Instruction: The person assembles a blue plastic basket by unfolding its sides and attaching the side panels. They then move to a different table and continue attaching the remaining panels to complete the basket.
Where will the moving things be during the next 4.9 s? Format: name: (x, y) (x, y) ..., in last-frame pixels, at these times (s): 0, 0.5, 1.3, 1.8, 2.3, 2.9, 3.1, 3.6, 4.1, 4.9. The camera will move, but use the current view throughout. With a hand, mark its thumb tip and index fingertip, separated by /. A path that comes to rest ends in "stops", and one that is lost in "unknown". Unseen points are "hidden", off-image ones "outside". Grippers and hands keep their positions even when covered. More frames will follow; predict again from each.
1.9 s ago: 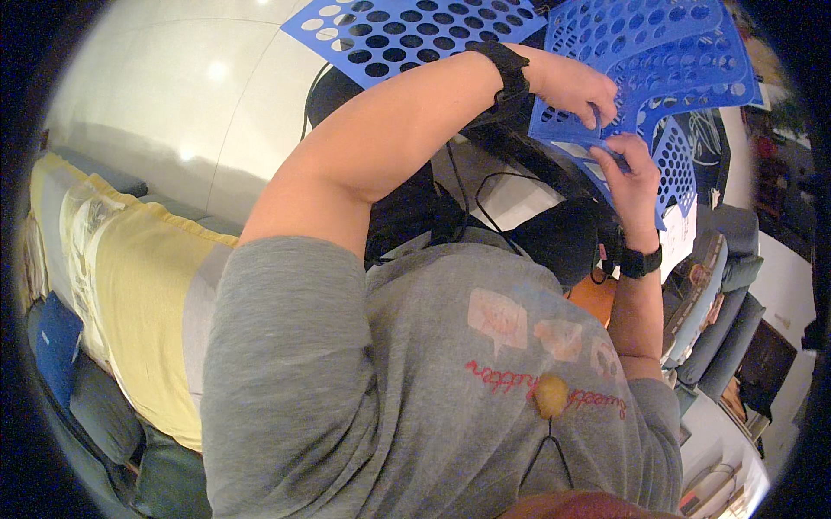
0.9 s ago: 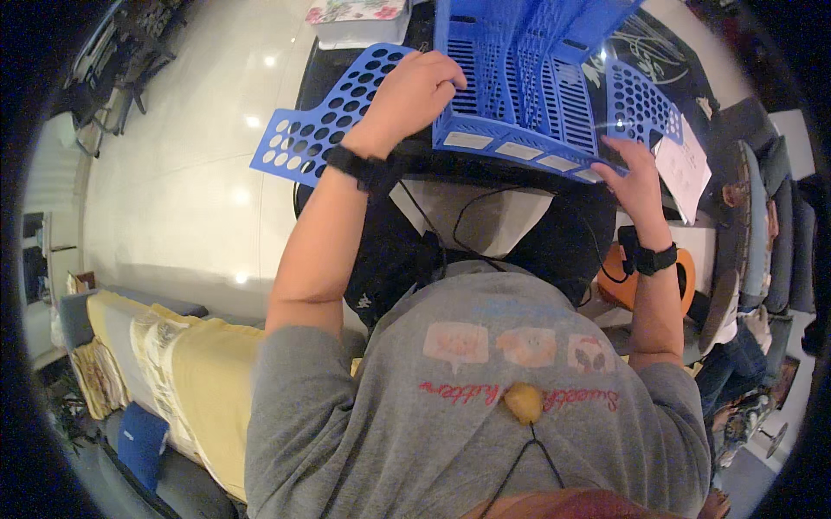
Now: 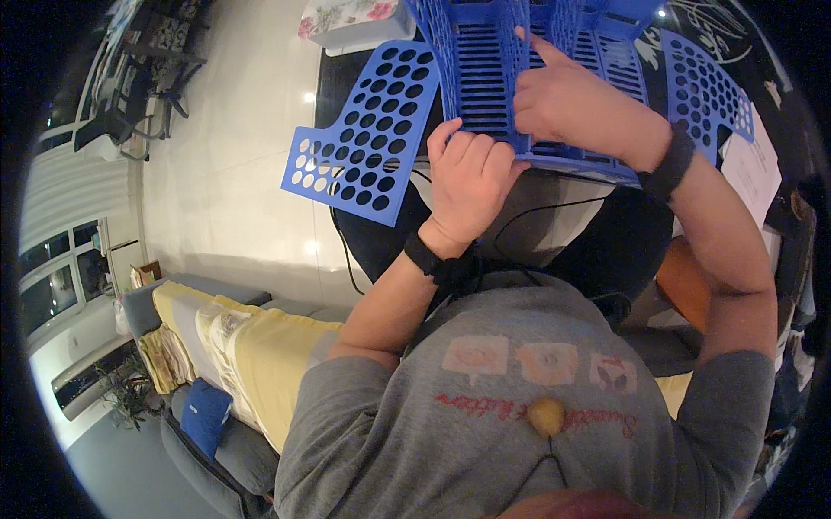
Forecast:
blue plastic file rack body: (532, 65) (519, 77) (516, 80) (542, 82) (538, 92) (543, 96) (541, 96) (543, 98) (544, 93) (546, 88)
blue front strip with white labels: (545, 158) (569, 187) (582, 191) (607, 194) (581, 214) (575, 223) (575, 223) (574, 233) (568, 228) (543, 247)
blue perforated divider panel: (565, 32) (580, 58) (577, 54) (586, 75) (595, 97) (598, 98) (594, 97) (595, 99) (593, 93) (580, 87)
left hand: (522, 166)/(505, 160) (514, 171)/(513, 169) (532, 171)/(517, 165) (560, 177)/(567, 161) (557, 184)/(561, 182) (555, 184)/(560, 182) (556, 184)/(560, 182) (545, 189)/(547, 186) (534, 186)/(530, 176) (493, 184)/(487, 174)
right hand: (535, 133)/(540, 130) (545, 131)/(536, 130) (547, 138)/(532, 129) (614, 138)/(586, 127) (618, 150)/(607, 138) (617, 159)/(608, 146) (611, 158)/(602, 145) (615, 158)/(608, 147) (609, 155)/(603, 144) (577, 149)/(584, 144)

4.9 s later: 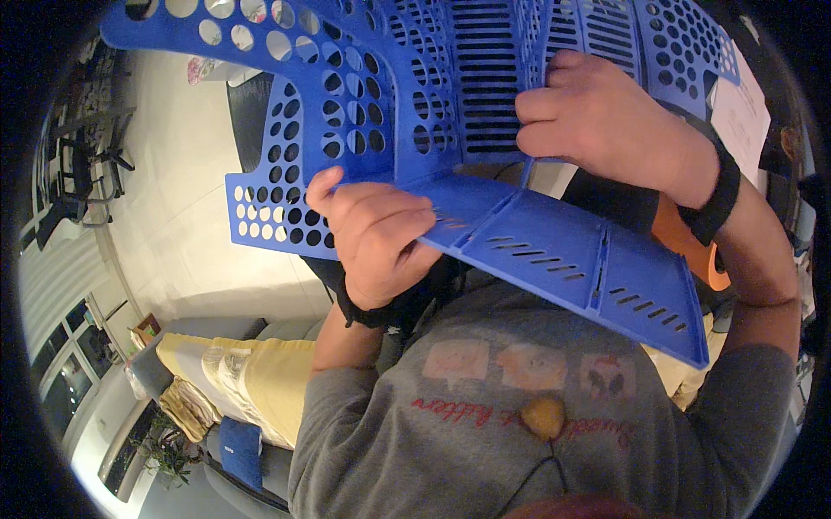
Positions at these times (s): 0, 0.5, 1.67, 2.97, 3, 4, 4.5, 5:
blue plastic file rack body: (491, 71) (474, 50) (487, 45) outside outside outside outside outside
blue front strip with white labels: (519, 236) (523, 173) hidden (787, 270) stops
blue perforated divider panel: (536, 58) (535, 30) (530, 50) outside outside outside outside outside
left hand: (444, 216)/(432, 216) (469, 197)/(451, 155) (411, 162)/(394, 106) unknown

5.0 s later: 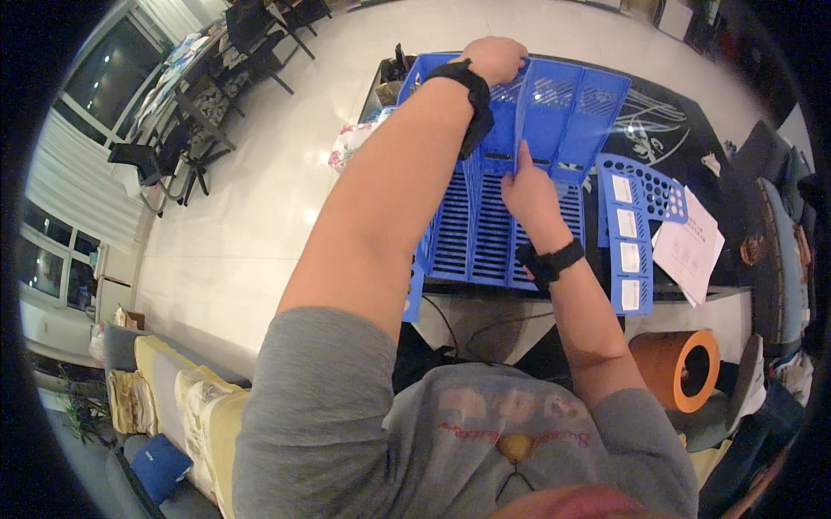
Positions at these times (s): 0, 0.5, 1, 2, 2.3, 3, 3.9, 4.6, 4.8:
blue plastic file rack body: (500, 175) (511, 176) (513, 168) (514, 172) (512, 173) (512, 177) (508, 177) (513, 181) (516, 181)
blue perforated divider panel: (521, 149) (534, 171) (537, 165) (533, 171) (534, 174) (532, 172) (534, 172) (523, 171) (516, 174)
right hand: (506, 177)/(528, 147) (540, 172)/(542, 155) (548, 166)/(557, 143) (547, 83)/(551, 88) (549, 78)/(555, 84) (540, 71)/(546, 77) (539, 73)/(552, 77) (528, 234)/(558, 183) (502, 272)/(528, 234)

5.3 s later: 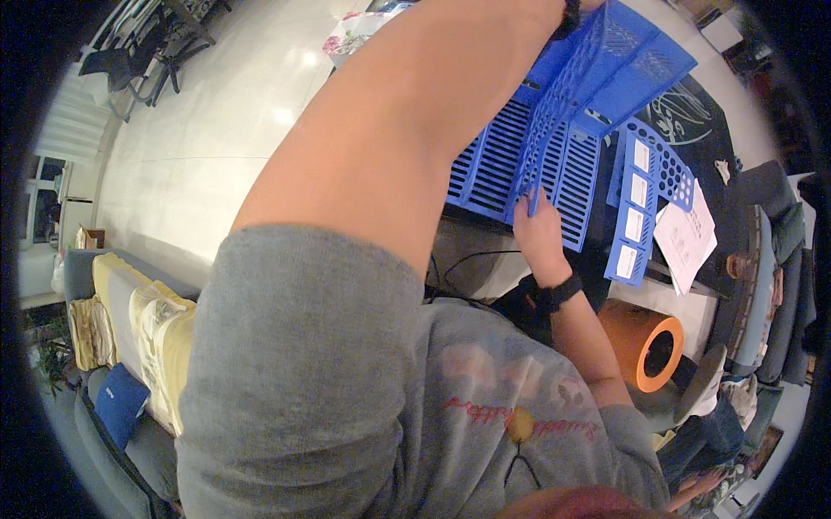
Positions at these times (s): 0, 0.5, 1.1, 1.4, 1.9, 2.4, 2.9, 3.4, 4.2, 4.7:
blue plastic file rack body: (539, 114) (536, 109) (531, 113) (535, 104) (537, 99) (539, 101) (547, 101) (558, 109) stops
blue perforated divider panel: (552, 117) (554, 106) (559, 118) (560, 106) (563, 107) (560, 104) (539, 97) (502, 95) (508, 88) (505, 87)
left hand: outside (505, 227)/(522, 206) (509, 207)/(514, 186) (510, 207)/(517, 185) (512, 209)/(518, 187) (525, 216)/(526, 180) (602, 44)/(576, 32) (562, 26)/(554, 24) (572, 9)/(562, 16) (558, 4)/(552, 11)
right hand: (522, 197)/(528, 196) (526, 191)/(532, 188) (531, 193)/(532, 200) (533, 194)/(535, 200) (536, 193)/(537, 202) (648, 107)/(652, 88) (606, 6)/(609, 10) (594, 31)/(588, 20) (591, 20)/(592, 16) (592, 22)/(592, 15)

